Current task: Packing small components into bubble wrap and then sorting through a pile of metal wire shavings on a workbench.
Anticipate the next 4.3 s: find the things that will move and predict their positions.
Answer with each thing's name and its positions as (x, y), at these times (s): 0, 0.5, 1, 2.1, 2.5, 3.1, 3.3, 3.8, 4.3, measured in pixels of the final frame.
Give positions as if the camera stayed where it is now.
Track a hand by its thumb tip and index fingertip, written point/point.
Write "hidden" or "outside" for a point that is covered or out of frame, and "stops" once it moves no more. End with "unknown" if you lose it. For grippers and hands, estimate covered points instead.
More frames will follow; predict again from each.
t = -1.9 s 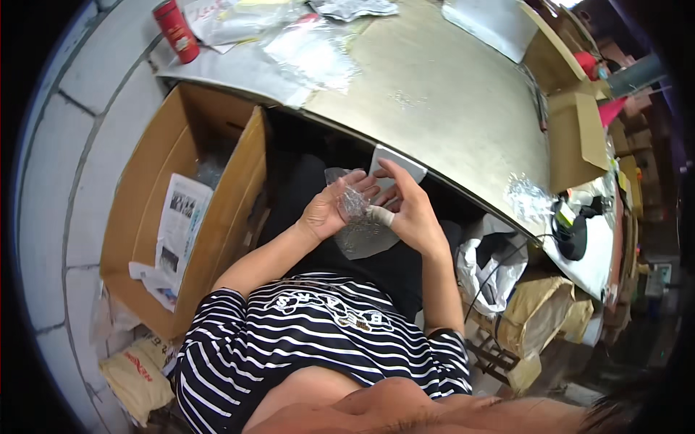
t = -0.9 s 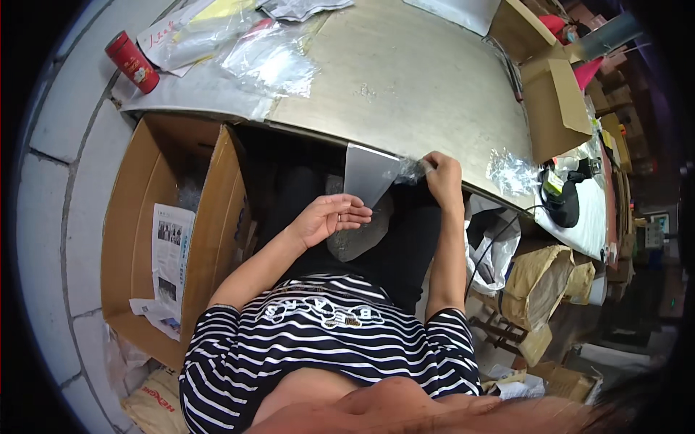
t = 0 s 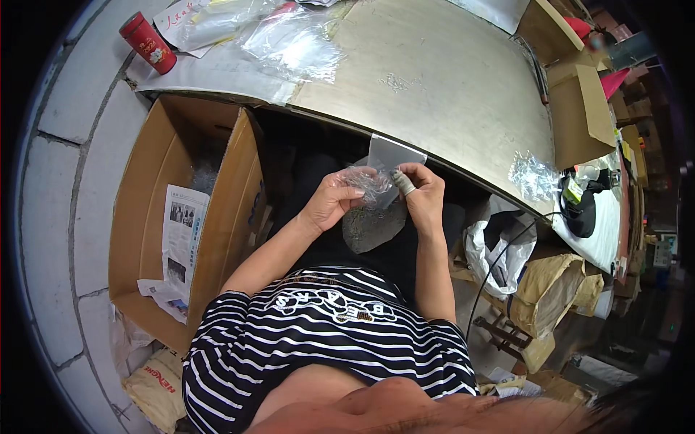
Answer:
small clear bag of metal pins: (371, 186) (369, 188) (356, 192) (357, 197) (373, 194) (461, 173) (475, 186) (477, 176) (482, 180)
left hand: (362, 192)/(373, 171) (360, 187)/(369, 172) (347, 176)/(361, 171) (352, 173)/(365, 166) (360, 150)/(367, 159) (447, 167)/(456, 148) (478, 172)/(477, 171) (483, 159)/(477, 163) (494, 165)/(491, 169)
right hand: (394, 174)/(393, 174) (387, 180)/(389, 178) (388, 181)/(385, 175) (365, 189)/(366, 191) (401, 197)/(399, 190) (469, 181)/(468, 174) (492, 191)/(489, 185) (505, 183)/(501, 182) (489, 185)/(489, 182)

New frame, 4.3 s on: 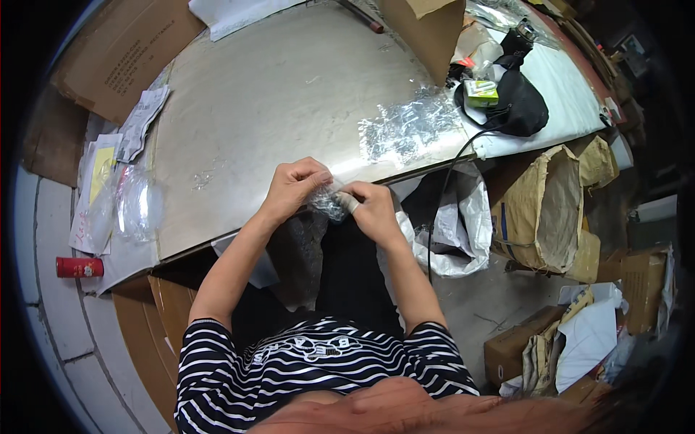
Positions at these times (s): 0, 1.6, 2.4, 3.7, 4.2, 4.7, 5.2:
stack of filled clear plastic bags: (408, 127) (391, 134) (372, 139) (158, 326) (213, 340) (221, 335) (228, 327)
left hand: (327, 175)/(330, 179) (379, 160)/(362, 119) (374, 149)/(354, 113) (221, 350)/(225, 356) (239, 346)/(242, 345) (199, 347)/(193, 346) (194, 353)/(193, 353)
right hand: (343, 196)/(344, 190) (406, 113)/(407, 115) (365, 115)/(374, 113) (158, 327)/(152, 317) (208, 339)/(204, 331) (217, 336)/(211, 325) (228, 328)/(223, 320)

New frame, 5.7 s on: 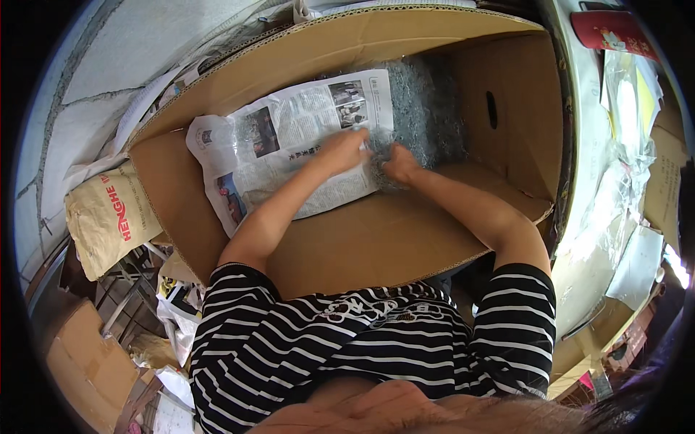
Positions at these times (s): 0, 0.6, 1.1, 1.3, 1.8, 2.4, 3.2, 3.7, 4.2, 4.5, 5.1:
stack of filled clear plastic bags: (380, 158) (395, 164) hidden hidden hidden hidden hidden hidden hidden hidden hidden
open brown paper sack: (435, 387) (435, 387) (435, 387) (435, 387) (435, 387) (438, 369) (441, 407) (442, 381) (440, 356) (440, 355) (435, 363)
crumpled newspaper wrapping: hidden hidden hidden hidden hidden hidden (444, 389) (441, 375) hidden hidden hidden
left hand: (363, 149)/(363, 135) (367, 164)/(358, 145) (355, 135)/(361, 121) (379, 118)/(388, 104) (512, 256)/(521, 247) (517, 342)/(517, 335) (428, 394)/(431, 390) (440, 362)/(444, 356) (433, 326)/(436, 317) (432, 326)/(435, 317) (418, 330)/(422, 324)
right hand: (385, 164)/(391, 150) (397, 142)/(398, 140) (515, 246)/(542, 232) (541, 360)/(555, 371) outside (442, 341)/(440, 338) (441, 376)/(443, 371) (426, 363)/(425, 360) (420, 340)/(417, 334) (415, 331)/(413, 324) (397, 328)/(397, 320)

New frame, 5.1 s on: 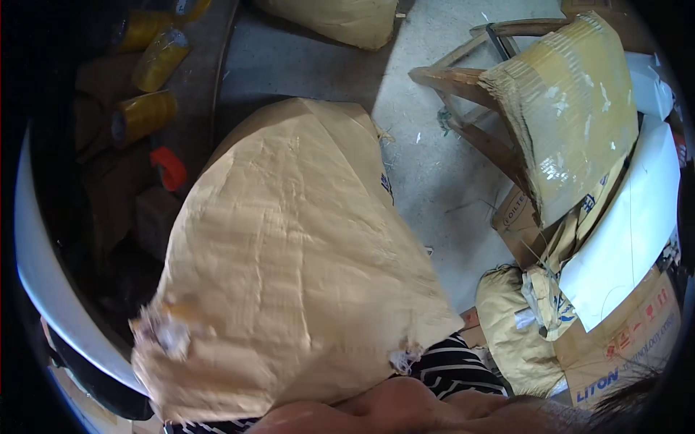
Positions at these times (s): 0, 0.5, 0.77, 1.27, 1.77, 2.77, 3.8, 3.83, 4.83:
open brown paper sack: (293, 260) (291, 291) (291, 291) (291, 291) (291, 291) (347, 208) (327, 218) (328, 214) (269, 391)
crumpled newspaper wrapping: hidden (327, 201) (337, 264) (320, 380) outside outside outside outside hidden
tangled pile of metal pins: hidden (359, 209) (384, 204) (381, 298) outside outside (327, 424) (327, 428) outside
left hand: (340, 165)/(327, 152) (344, 202)/(330, 171) (350, 312)/(355, 296) outside outside outside outside unknown
right hand: (383, 174)/(377, 174) (377, 199)/(369, 195) (363, 218)/(353, 210) (401, 325)/(377, 306) (428, 401)/(389, 377) (344, 221)/(354, 225) (340, 225)/(342, 234) (338, 221)/(340, 231) outside/(262, 410)

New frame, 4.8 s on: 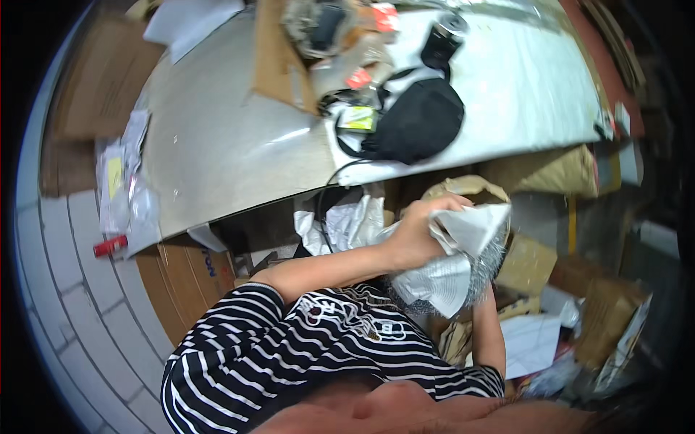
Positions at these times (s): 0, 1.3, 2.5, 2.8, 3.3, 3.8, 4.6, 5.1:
open brown paper sack: (469, 193) (469, 193) (469, 193) (469, 193) (469, 193) (469, 193) (428, 241) (445, 253)
crumpled newspaper wrapping: (447, 260) (179, 149) (154, 168) stops
tangled pile of metal pins: (483, 266) (223, 130) stops
black cable: (324, 193) (268, 164) (269, 177) (259, 182) (266, 185) (300, 187) stops
left hand: (465, 252)/(462, 228) (147, 148)/(143, 148) (226, 163)/(229, 149) (231, 162)/(233, 156) (223, 158)/(224, 152) (222, 161)/(225, 153) (221, 160)/(226, 151) (214, 176)/(219, 168)
right hand: (453, 242)/(454, 226) (246, 136)/(249, 132) (245, 187)/(250, 196) (235, 185)/(239, 195) (250, 201)/(258, 208) (364, 224)/(373, 220) (374, 257)/(375, 260) (429, 249)/(439, 241)

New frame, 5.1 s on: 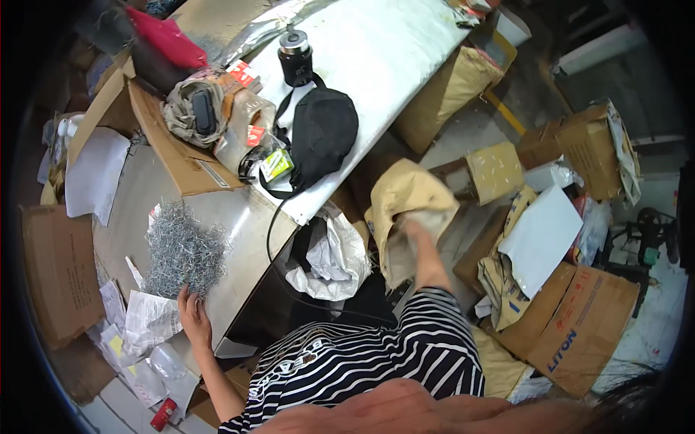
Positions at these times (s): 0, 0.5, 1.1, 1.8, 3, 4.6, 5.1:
open brown paper sack: (410, 215) (383, 219) hidden hidden (334, 245) stops
crumpled newspaper wrapping: (150, 320) (150, 320) (154, 333) (152, 324) (94, 286) (167, 416) (209, 341)
tangled pile of metal pins: (182, 252) (182, 252) (182, 252) (182, 252) (151, 282) (139, 283) (139, 283)
metal hand rake with red-tipped handle: (152, 157) (152, 157) (152, 157) (144, 215) (202, 245) (191, 261) (191, 261)
left hand: (198, 304)/(196, 294) (191, 385)/(184, 380) (177, 344)/(179, 335) (176, 325)/(177, 313) (96, 315)/(103, 312) (206, 407)/(206, 402) (145, 334)/(147, 328)
right hand: (396, 222)/(398, 211) (375, 246)/(378, 244) (200, 260)/(193, 248) (168, 237)/(171, 228) (217, 253)/(216, 256) (189, 395)/(174, 391) (214, 325)/(210, 321)

